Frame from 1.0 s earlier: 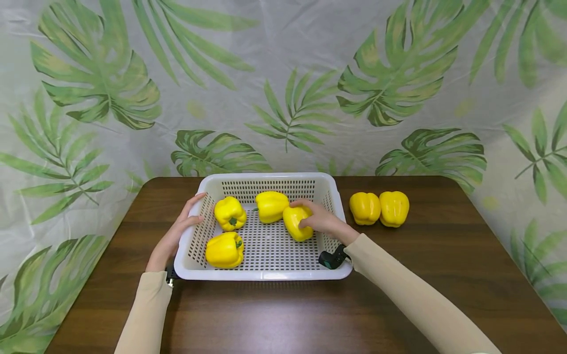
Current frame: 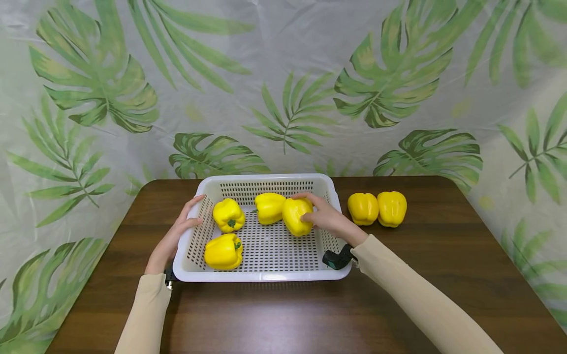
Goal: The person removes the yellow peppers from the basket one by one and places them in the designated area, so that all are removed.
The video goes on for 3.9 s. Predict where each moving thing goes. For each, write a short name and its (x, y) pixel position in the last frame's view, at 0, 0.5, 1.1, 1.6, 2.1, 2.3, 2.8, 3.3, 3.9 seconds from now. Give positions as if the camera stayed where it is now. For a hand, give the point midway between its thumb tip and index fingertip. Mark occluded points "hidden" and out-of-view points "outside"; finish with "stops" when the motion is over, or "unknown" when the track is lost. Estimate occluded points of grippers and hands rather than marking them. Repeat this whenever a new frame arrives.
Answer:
yellow bell pepper: (298, 216) (299, 214) (309, 206) (323, 202) (341, 200) (350, 201) (370, 203) (390, 205) (410, 203)
right hand: (300, 208) (302, 205) (314, 196) (330, 192) (349, 190) (357, 191) (376, 193) (396, 194) (416, 191)

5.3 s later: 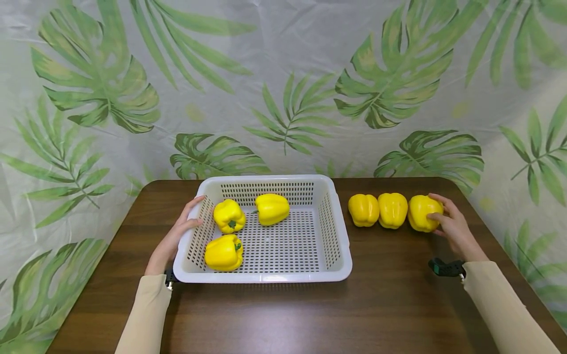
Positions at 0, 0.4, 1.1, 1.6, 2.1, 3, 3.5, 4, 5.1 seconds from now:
right hand: (428, 200) (427, 200) (434, 199) (433, 189) (397, 186) (340, 180) (311, 179) (286, 187) (274, 203)

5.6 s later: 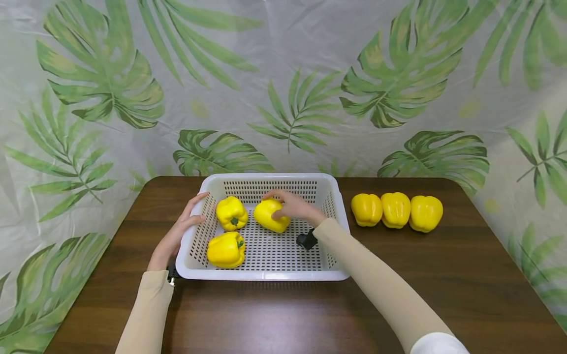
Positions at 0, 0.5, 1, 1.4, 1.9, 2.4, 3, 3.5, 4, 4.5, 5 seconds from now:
yellow bell pepper: (272, 215) (268, 218) (273, 213) (277, 212) (284, 209) (296, 207) (309, 205) (324, 203) (344, 202) (364, 207) (373, 221)
right hand: (272, 208) (268, 209) (274, 204) (279, 202) (287, 198) (301, 196) (315, 193) (333, 191) (353, 191) (372, 196) (382, 210)

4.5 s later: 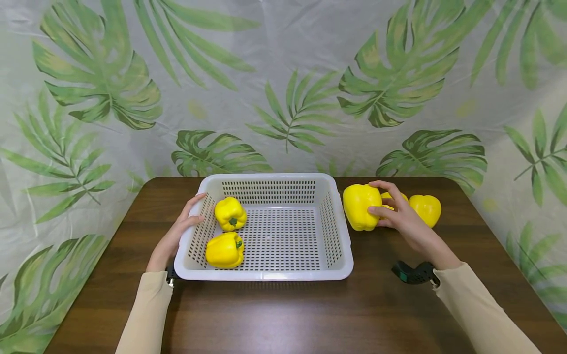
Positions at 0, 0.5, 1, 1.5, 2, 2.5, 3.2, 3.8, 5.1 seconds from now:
yellow bell pepper: (362, 206) (371, 221) (372, 235) (372, 242) stops
right hand: (370, 195) (380, 209) (381, 224) (382, 232) (385, 232) (386, 232) (384, 212) (347, 206) (255, 224)

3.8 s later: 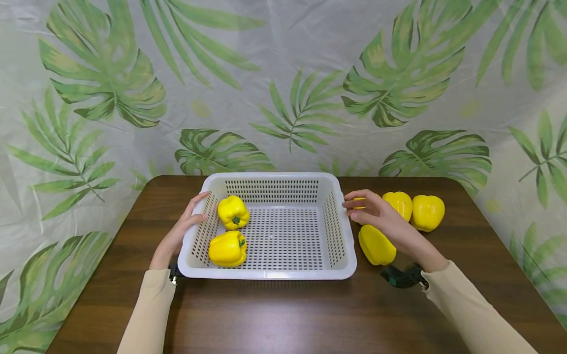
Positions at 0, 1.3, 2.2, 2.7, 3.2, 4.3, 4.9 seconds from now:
yellow bell pepper: (228, 249) (228, 249) (228, 249) (226, 251) (226, 251) (257, 239) (259, 232)
right hand: (351, 206) (258, 223) (239, 243) (234, 245) (234, 246) (256, 229) (258, 224)

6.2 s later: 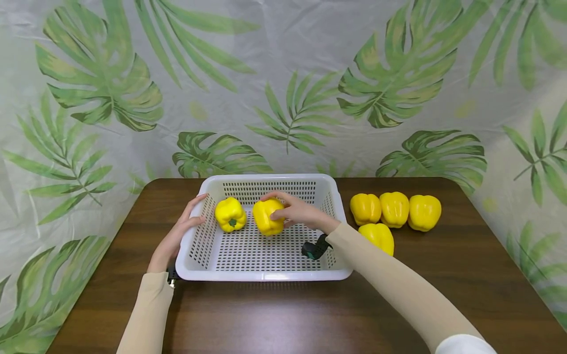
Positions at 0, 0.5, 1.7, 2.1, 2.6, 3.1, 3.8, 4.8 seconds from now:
yellow bell pepper: (268, 216) (288, 210) (338, 205) (354, 207) (376, 212) (396, 220) (415, 235) (406, 243)
right hand: (270, 208) (291, 200) (343, 195) (360, 195) (381, 201) (402, 210) (418, 224) (411, 232)

